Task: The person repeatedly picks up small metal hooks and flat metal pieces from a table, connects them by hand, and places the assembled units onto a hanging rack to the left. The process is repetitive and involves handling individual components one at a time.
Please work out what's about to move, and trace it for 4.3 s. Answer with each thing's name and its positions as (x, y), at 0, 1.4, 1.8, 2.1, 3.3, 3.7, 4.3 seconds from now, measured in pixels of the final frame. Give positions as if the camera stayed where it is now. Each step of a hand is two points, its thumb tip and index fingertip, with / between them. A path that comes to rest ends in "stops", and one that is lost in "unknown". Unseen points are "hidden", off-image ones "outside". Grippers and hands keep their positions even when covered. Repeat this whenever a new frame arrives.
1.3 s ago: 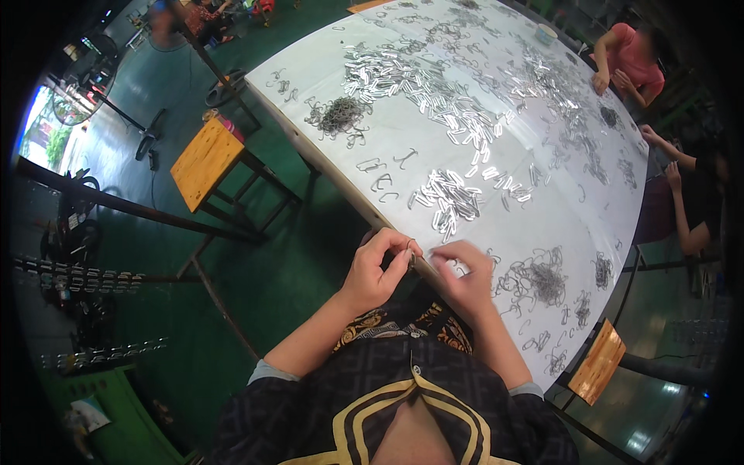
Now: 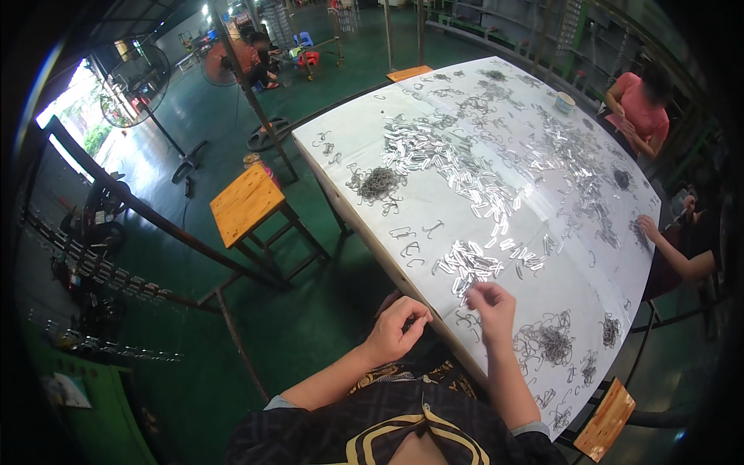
chain of linked hooks and flat metal pieces: (425, 319) (427, 319) (428, 323) (419, 324) (441, 326) (441, 332) (423, 329)
left hand: (421, 318)/(424, 316) (383, 220)/(382, 219) (384, 203)/(381, 207) (378, 203)/(375, 204) (434, 327)/(433, 322) (438, 327)/(439, 322) (420, 328)/(423, 325)
right hand: (470, 292)/(471, 288) (431, 326)/(434, 321) (432, 330)/(435, 326) (424, 333)/(428, 328) (443, 333)/(446, 329) (441, 338)/(444, 334) (496, 273)/(500, 267)

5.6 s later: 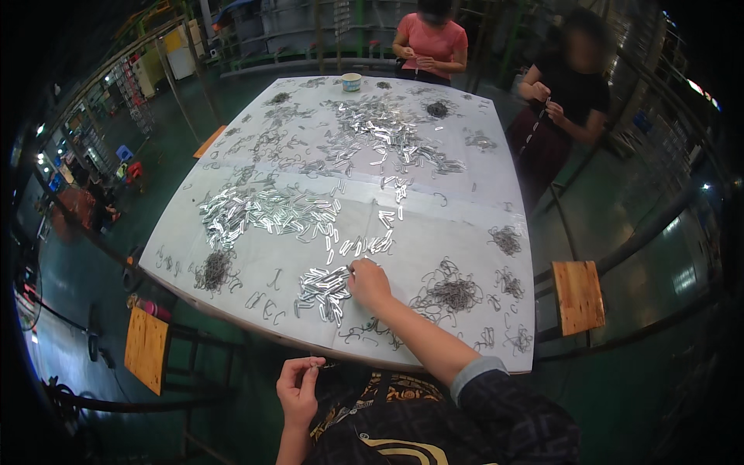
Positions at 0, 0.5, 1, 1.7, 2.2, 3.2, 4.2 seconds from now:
flat silver metal piece: (350, 269) (361, 276) (364, 283) (315, 356) (317, 358) hidden hidden
left hand: (313, 367)/(314, 364) (319, 364)/(319, 360) (326, 363)/(326, 358) (320, 369)/(318, 369) (320, 369)/(318, 369) (247, 409)/(250, 400) outside
right hand: (354, 277)/(354, 274) (365, 284)/(364, 280) (366, 283)/(366, 279) (324, 362)/(319, 352) (326, 362)/(321, 354) (333, 363)/(331, 361) (331, 370)/(330, 367)

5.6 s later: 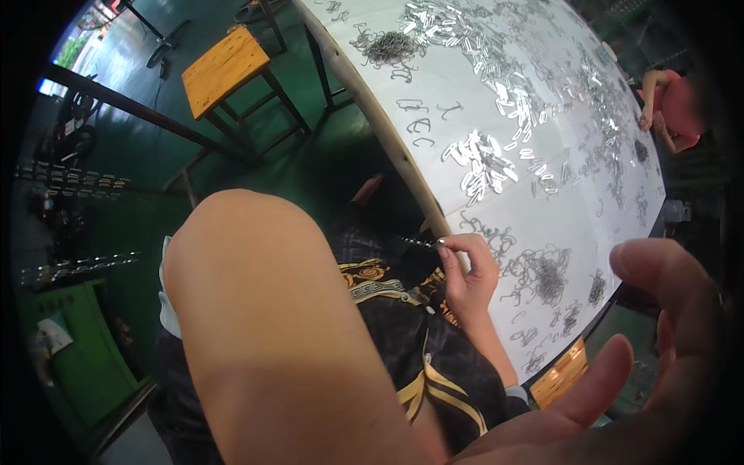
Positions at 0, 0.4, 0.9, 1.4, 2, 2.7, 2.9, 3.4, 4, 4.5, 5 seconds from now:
chain of linked hooks and flat metal pieces: (428, 243) (426, 244) (425, 244) (430, 238) (433, 232) (430, 229) (430, 229) (429, 235) (428, 233) (413, 250) (410, 256)
small wire hook: hidden hidden hidden hidden hidden hidden hidden (391, 82) (394, 104) (443, 172) (463, 206)
left hand: (388, 437)/(423, 384) (367, 404)/(412, 320) (381, 386)/(424, 304) (409, 390)/(443, 331) (376, 90)/(384, 82) (387, 93)/(387, 93) (385, 94)/(382, 95) (386, 84)/(384, 84) (394, 101)/(392, 102) (441, 170)/(437, 168) (459, 202)/(460, 199)
right hand: (439, 242)/(441, 238) (435, 251)/(438, 246) (438, 248)/(440, 241) (438, 248)/(439, 242) (436, 246)/(441, 238) (435, 239)/(436, 232) (435, 240)/(437, 233) (437, 242)/(439, 238) (436, 245)/(438, 237) (418, 258)/(422, 251) (419, 262)/(421, 256)

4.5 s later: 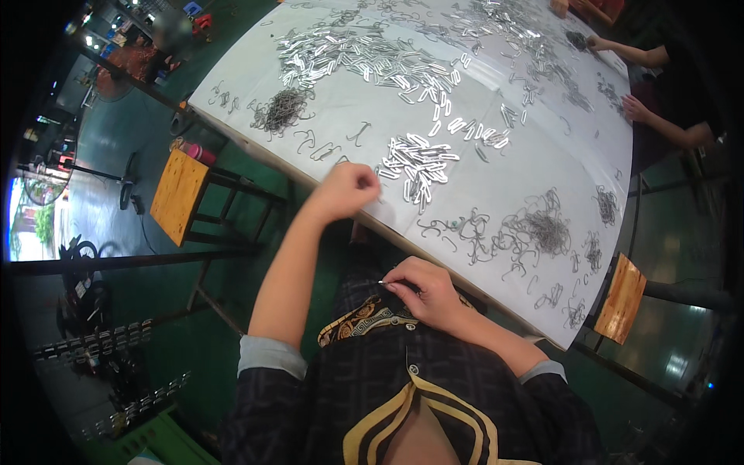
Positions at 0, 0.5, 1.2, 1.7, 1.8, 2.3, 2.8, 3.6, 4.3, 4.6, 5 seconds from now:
chain of linked hooks and flat metal pieces: (381, 282) (383, 288) (385, 277) (386, 271) (390, 266) (386, 261) (387, 267) (394, 260) (392, 249) stops
small wire hook: (380, 192) (417, 210) hidden hidden hidden hidden hidden hidden hidden hidden hidden
small wire hook: hidden hidden hidden (303, 166) (322, 188) (377, 253) (389, 263) hidden hidden hidden hidden
flat silver metal piece: hidden hidden hidden hidden hidden hidden hidden (423, 200) (392, 244) (391, 250) (399, 244)
left hand: (376, 191)/(374, 191) (410, 210)/(410, 205) (298, 142)/(298, 145) (300, 158)/(300, 159) (316, 179)/(316, 179) (378, 266)/(374, 264) (381, 272)/(378, 269) (391, 267)/(390, 260) (391, 266)/(384, 260) (390, 265)/(384, 259) (327, 192)/(326, 186)
right hand: (391, 287)/(389, 280) (394, 289)/(392, 283) (395, 280)/(393, 275) (397, 276)/(395, 271) (400, 271)/(398, 265) (396, 266)/(396, 260) (427, 218)/(433, 213) (423, 198)/(425, 196) (397, 249)/(398, 241) (400, 252)/(399, 247) (404, 247)/(404, 243)

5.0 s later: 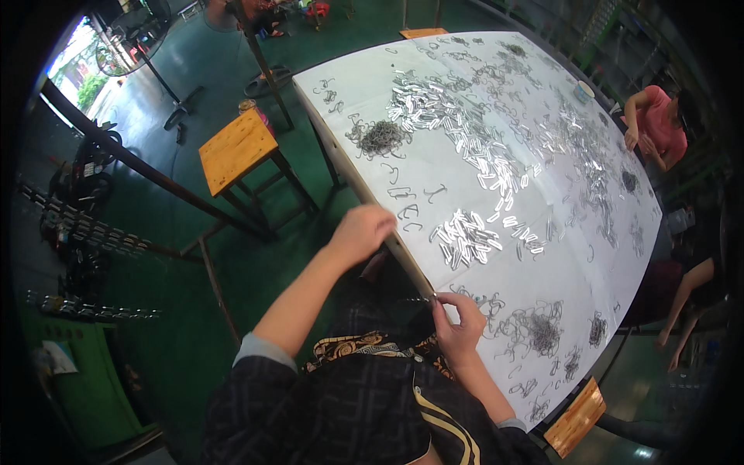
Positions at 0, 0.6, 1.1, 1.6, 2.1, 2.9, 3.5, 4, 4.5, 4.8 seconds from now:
small wire hook: hidden hidden (399, 219) (424, 293) (422, 293) hidden hidden hidden hidden hidden
flat silver metal piece: hidden hidden hidden hidden hidden (463, 260) (450, 272) (433, 289) (428, 292) (428, 295)
left hand: (391, 227)/(391, 222) (388, 171)/(386, 171) (397, 227)/(394, 227) (417, 303)/(417, 299) (415, 304)/(415, 301) (409, 297)/(413, 294) (416, 295)/(418, 291) (418, 300)/(419, 294) (392, 184)/(387, 179) (399, 178)/(398, 176)
right hand: (437, 300)/(440, 296) (430, 301)/(433, 297) (432, 299)/(436, 296) (428, 304)/(432, 298) (423, 307)/(428, 301) (459, 267)/(467, 259) (449, 278)/(449, 272) (435, 293)/(437, 287) (431, 297)/(433, 292) (430, 298)/(433, 294)

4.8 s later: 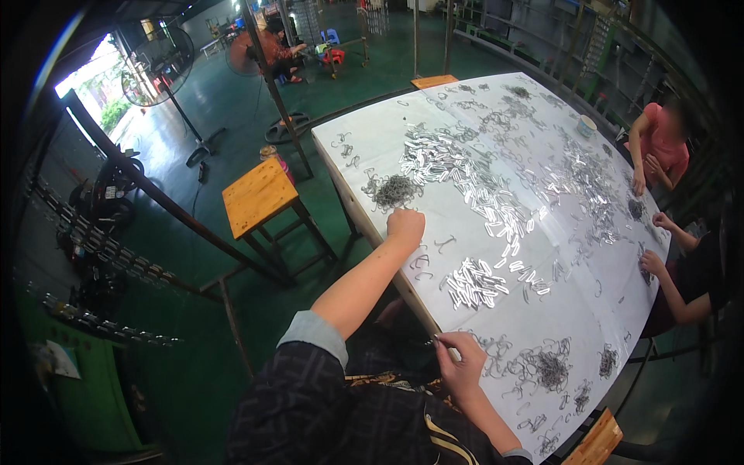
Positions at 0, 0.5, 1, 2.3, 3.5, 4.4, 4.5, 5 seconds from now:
small wire hook: hidden hidden (427, 311) (429, 337) hidden hidden hidden hidden
flat silver metal piece: hidden hidden hidden (493, 286) (456, 315) (425, 337) stops
left hand: (411, 229)/(410, 227) (405, 224)/(405, 224) (424, 318)/(422, 316) (420, 340)/(425, 336) (435, 341)/(434, 335) (397, 216)/(389, 203) (397, 197)/(385, 179) (397, 189)/(402, 177)
right hand: (438, 341)/(440, 337) (433, 345)/(436, 340) (434, 342)/(437, 336) (493, 292)/(496, 286) (462, 312)/(459, 311) (431, 340)/(432, 338) (427, 344)/(427, 341) (426, 343)/(427, 338)

